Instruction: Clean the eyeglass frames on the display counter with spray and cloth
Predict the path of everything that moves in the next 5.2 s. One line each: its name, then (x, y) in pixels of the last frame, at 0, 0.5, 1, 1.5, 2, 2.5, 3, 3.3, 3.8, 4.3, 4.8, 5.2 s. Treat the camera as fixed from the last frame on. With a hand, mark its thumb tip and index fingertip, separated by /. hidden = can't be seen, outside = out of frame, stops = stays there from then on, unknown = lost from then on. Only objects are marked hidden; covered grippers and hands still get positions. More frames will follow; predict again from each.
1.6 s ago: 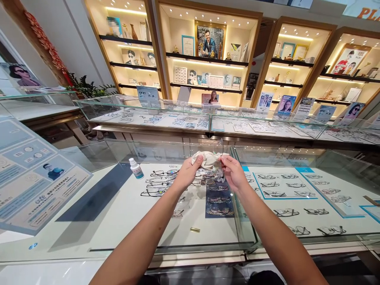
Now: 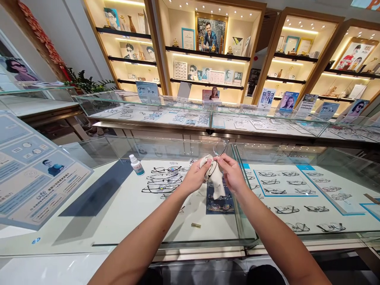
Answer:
cream cleaning cloth: (214, 174) (209, 173) (207, 172) (212, 172) (213, 174) (216, 171) (216, 171) (209, 173) (211, 173) (200, 161) (104, 182) (83, 187)
thin dark-rimmed eyeglasses: (216, 159) (215, 158) (214, 158) (215, 157) (215, 158) (216, 158) (216, 157) (215, 158) (215, 158) (229, 150) (232, 153) (237, 153)
left hand: (214, 161)/(214, 167) (213, 160)/(214, 166) (214, 160)/(210, 168) (217, 165)/(214, 168) (216, 168)/(214, 168) (215, 170)/(214, 168) (216, 168)/(214, 168) (215, 162)/(211, 169) (215, 161)/(210, 169) (191, 148)/(196, 153) (99, 161)/(96, 163) (105, 179)/(79, 186)
right hand: (218, 158)/(216, 161) (216, 160)/(214, 164) (216, 159)/(215, 163) (217, 158)/(217, 162) (218, 158)/(216, 161) (218, 157)/(217, 160) (218, 157)/(217, 160) (215, 160)/(214, 162) (216, 160)/(214, 162) (232, 151)/(230, 154) (237, 150)/(236, 153) (242, 149)/(240, 151)

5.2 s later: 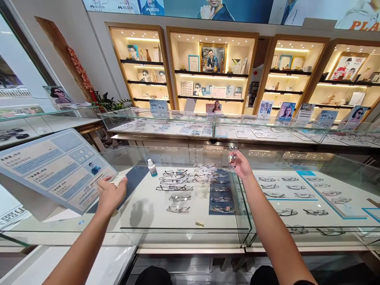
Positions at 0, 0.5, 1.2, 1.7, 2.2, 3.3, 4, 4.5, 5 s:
cream cleaning cloth: (118, 181) (123, 192) stops
thin dark-rimmed eyeglasses: (232, 156) (225, 158) (212, 160) (210, 159) (210, 158) (207, 157) (206, 159) (206, 159) (206, 154)
left hand: (131, 177)/(114, 181) (185, 162)/(180, 152) (211, 166)/(207, 151) (209, 165)/(205, 153) (205, 161)/(198, 150) (204, 160)/(194, 150) (205, 161)/(194, 152) (206, 162)/(196, 153) (202, 158)/(190, 149)
right hand: (236, 152)/(235, 154) (227, 155)/(227, 159) (217, 163)/(216, 168) (219, 160)/(217, 161) (227, 153)/(220, 156) (220, 157)/(217, 157) (219, 158)/(216, 159) (219, 158)/(215, 160) (224, 156)/(219, 152)

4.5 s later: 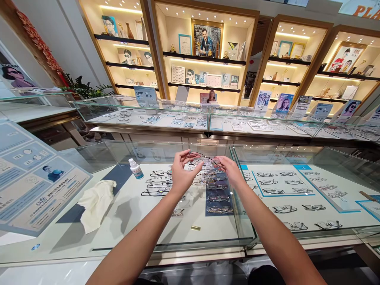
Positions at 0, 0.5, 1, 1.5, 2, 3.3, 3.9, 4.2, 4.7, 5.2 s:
thin dark-rimmed eyeglasses: (203, 158) (203, 153) (194, 102) (197, 110) (193, 111) (198, 111) (198, 111) (199, 112) (200, 113) (201, 117)
left hand: (203, 162)/(190, 151) (198, 158)/(182, 147) (186, 112)/(151, 87) (192, 115)/(171, 101) (192, 115)/(167, 101) (195, 118)/(169, 100) (195, 118)/(177, 106) (192, 118)/(177, 107) (194, 119)/(179, 101) (196, 121)/(183, 103)
right hand: (219, 157)/(214, 158) (225, 155)/(219, 151) (238, 112)/(234, 90) (216, 119)/(223, 100) (213, 119)/(219, 104) (212, 121)/(217, 106) (215, 120)/(219, 104) (215, 119)/(216, 104) (223, 113)/(216, 110) (226, 113)/(218, 112)

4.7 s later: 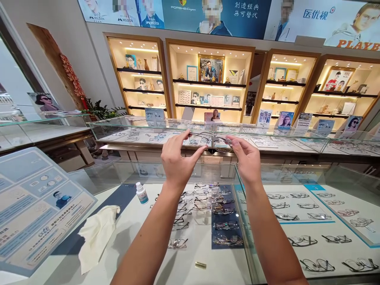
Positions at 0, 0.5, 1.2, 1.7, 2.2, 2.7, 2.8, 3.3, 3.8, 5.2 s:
thin dark-rimmed eyeglasses: (211, 141) (212, 144) (199, 229) (206, 267) (217, 270) (213, 214) (214, 211) hidden hidden hidden
thin metal eyeglasses: hidden hidden hidden hidden hidden hidden hidden hidden (214, 206) (208, 179)
left hand: (205, 146)/(192, 131) (207, 148)/(195, 132) (193, 224)/(196, 197) (192, 267)/(196, 235) (213, 275)/(213, 277) (209, 223)/(210, 224) (209, 220)/(211, 222) (208, 213)/(209, 214) (209, 214)/(210, 216) (210, 180)/(207, 179)
right hand: (233, 140)/(226, 137) (237, 142)/(228, 140) (204, 232)/(203, 227) (212, 261)/(213, 260) (219, 274)/(215, 269) (251, 225)/(249, 218) (250, 225)/(249, 219) (250, 224)/(248, 218) (249, 224)/(248, 218) (245, 209)/(243, 212)

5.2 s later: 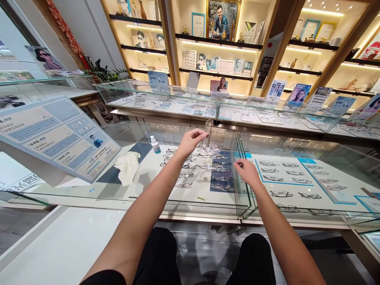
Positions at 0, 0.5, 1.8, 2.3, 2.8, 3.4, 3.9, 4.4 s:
thin metal eyeglasses: (207, 135) (213, 141) (212, 143) (211, 144) (203, 134) (211, 142) (215, 142) (218, 144)
left hand: (208, 135)/(206, 136) (214, 144)/(212, 145) (213, 145)/(210, 148) (211, 144)/(210, 145) (199, 134)/(199, 136) (212, 145)/(212, 147) (202, 138)/(205, 140) (160, 143)/(147, 141)
right hand: (236, 164)/(234, 166) (214, 144)/(215, 145) (232, 138)/(231, 135) (215, 148)/(213, 143) (216, 148)/(218, 148) (210, 150)/(209, 144) (214, 149)/(211, 149) (217, 148)/(215, 148)

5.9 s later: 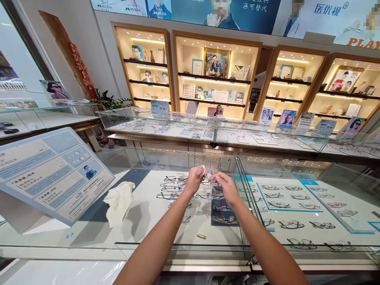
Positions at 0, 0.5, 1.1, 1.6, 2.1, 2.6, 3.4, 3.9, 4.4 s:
cream cleaning cloth: (119, 202) (119, 202) (119, 202) (119, 202) (119, 202) (119, 202) (124, 195) (121, 198) (193, 174)
thin metal eyeglasses: (213, 174) (212, 173) (221, 170) (224, 170) (226, 171) (226, 172) (228, 176) (228, 174) (223, 176)
small white spray bottle: (202, 173) (204, 173) (209, 179) (194, 165) (153, 167) (149, 171) (150, 175) (150, 175) hidden
left hand: (203, 165)/(205, 178) (208, 169)/(206, 179) (216, 176)/(207, 184) (199, 163)/(196, 168) (160, 167)/(155, 161) (160, 172)/(148, 167) (122, 202)/(122, 203) (125, 175)/(116, 188) (195, 160)/(185, 166)
right hand: (216, 175)/(210, 181) (215, 176)/(209, 182) (224, 170)/(220, 173) (228, 168)/(223, 171) (232, 166)/(229, 168) (232, 167)/(228, 168) (233, 168)/(229, 169) (232, 168)/(228, 169) (230, 169)/(225, 172)

